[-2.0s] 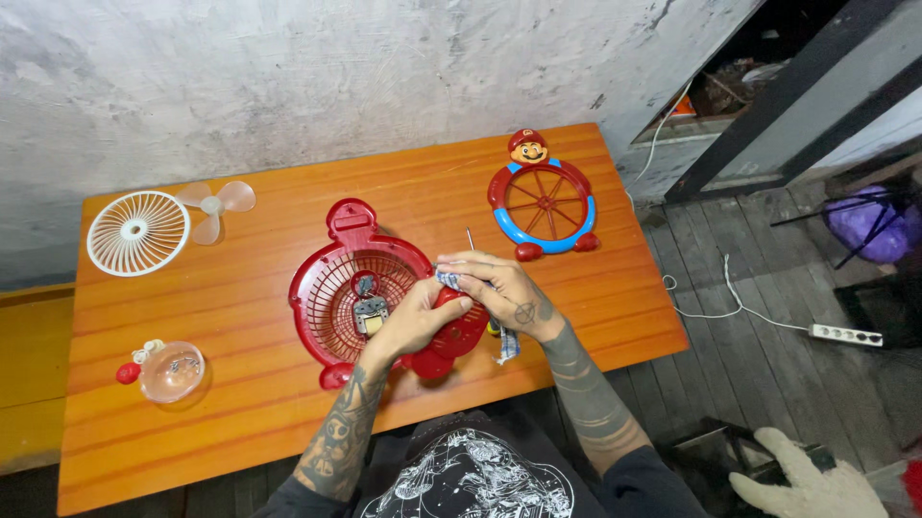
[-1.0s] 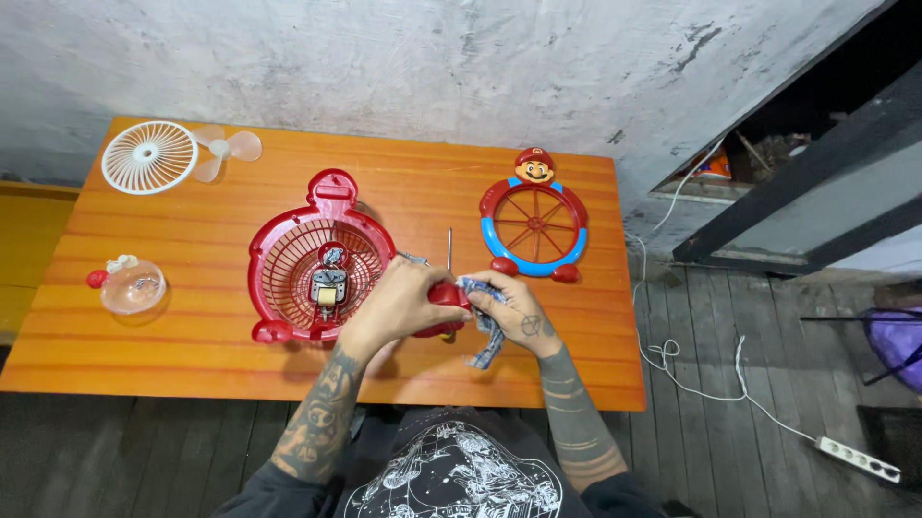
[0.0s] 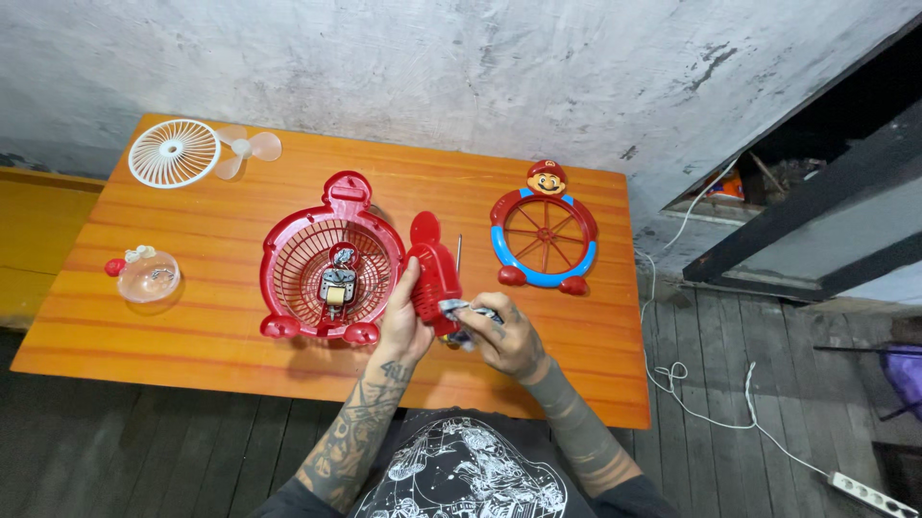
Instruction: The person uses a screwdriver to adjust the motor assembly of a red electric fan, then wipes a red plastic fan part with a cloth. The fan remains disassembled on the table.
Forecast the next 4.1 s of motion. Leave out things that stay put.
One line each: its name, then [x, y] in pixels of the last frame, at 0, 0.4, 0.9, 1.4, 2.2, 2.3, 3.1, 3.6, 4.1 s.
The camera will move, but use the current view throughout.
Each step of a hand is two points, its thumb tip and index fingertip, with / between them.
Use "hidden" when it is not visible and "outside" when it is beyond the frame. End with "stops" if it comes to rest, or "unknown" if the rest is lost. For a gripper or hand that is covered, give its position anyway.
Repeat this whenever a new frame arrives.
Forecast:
red slotted plastic fan cover: [435, 281] [463, 304] [467, 304] [470, 327] [451, 306] [456, 304] [455, 306] [439, 283] [438, 271]
blue and white cloth: [461, 315] [465, 280] [475, 277] [486, 280] [484, 277] [477, 268] [496, 309] [460, 241] [472, 236]
left hand: [409, 262]/[432, 256] [444, 290]/[466, 278] [475, 306]/[469, 287] [482, 323]/[482, 308] [452, 297]/[456, 283] [456, 297]/[459, 282] [462, 308]/[460, 292] [434, 280]/[435, 263] [427, 266]/[429, 253]
right hand: [470, 326]/[460, 309] [480, 289]/[473, 279] [495, 287]/[479, 273] [494, 294]/[477, 280] [487, 295]/[472, 276] [488, 290]/[477, 273] [497, 267]/[487, 263] [466, 280]/[465, 243] [466, 284]/[467, 247]

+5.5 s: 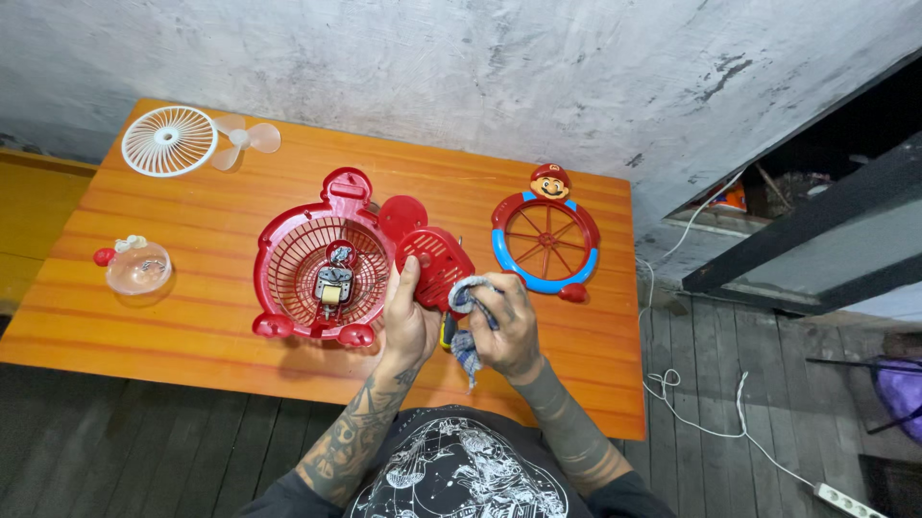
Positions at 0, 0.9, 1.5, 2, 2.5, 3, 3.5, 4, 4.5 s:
red slotted plastic fan cover: [431, 259] [422, 251] [424, 267] [427, 279] [455, 312] [461, 317] [464, 317] [462, 339] [464, 344]
blue and white cloth: [465, 314] [469, 287] [474, 314] [450, 315] [470, 295] [481, 299] [484, 298] [487, 299] [497, 280]
left hand: [406, 260]/[422, 239] [406, 265]/[413, 239] [397, 259]/[409, 236] [403, 260]/[425, 259] [447, 301]/[459, 263] [483, 343]/[460, 285] [472, 342]/[484, 301] [457, 341]/[478, 329] [455, 348]/[484, 330]
right hand: [476, 302]/[477, 284] [454, 305]/[455, 296] [473, 313]/[483, 293] [445, 320]/[442, 309] [457, 295]/[459, 286] [475, 306]/[470, 299] [478, 314]/[477, 304] [489, 311]/[478, 295] [495, 292]/[490, 279]

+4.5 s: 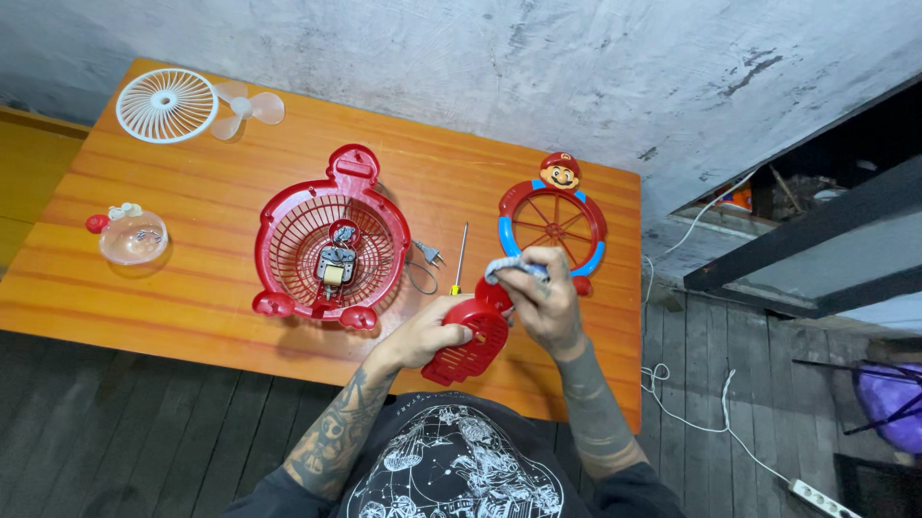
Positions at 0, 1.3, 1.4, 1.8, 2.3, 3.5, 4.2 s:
red slotted plastic fan cover: [473, 332] [460, 315] [459, 317] [468, 330] [469, 334] [467, 328] [428, 276]
blue and white cloth: [511, 269] [495, 292] [493, 294] [507, 288] [492, 283] [488, 296] [449, 328]
left hand: [464, 336]/[494, 318] [446, 324]/[472, 286] [446, 325]/[471, 287] [452, 327]/[481, 301] [471, 332]/[491, 310] [459, 295]/[492, 283] [388, 253]/[429, 249]
right hand: [508, 281]/[505, 268] [501, 309]/[485, 293] [499, 311]/[483, 296] [508, 305]/[488, 282] [501, 310]/[476, 283] [479, 313]/[472, 300] [448, 343]/[434, 322]

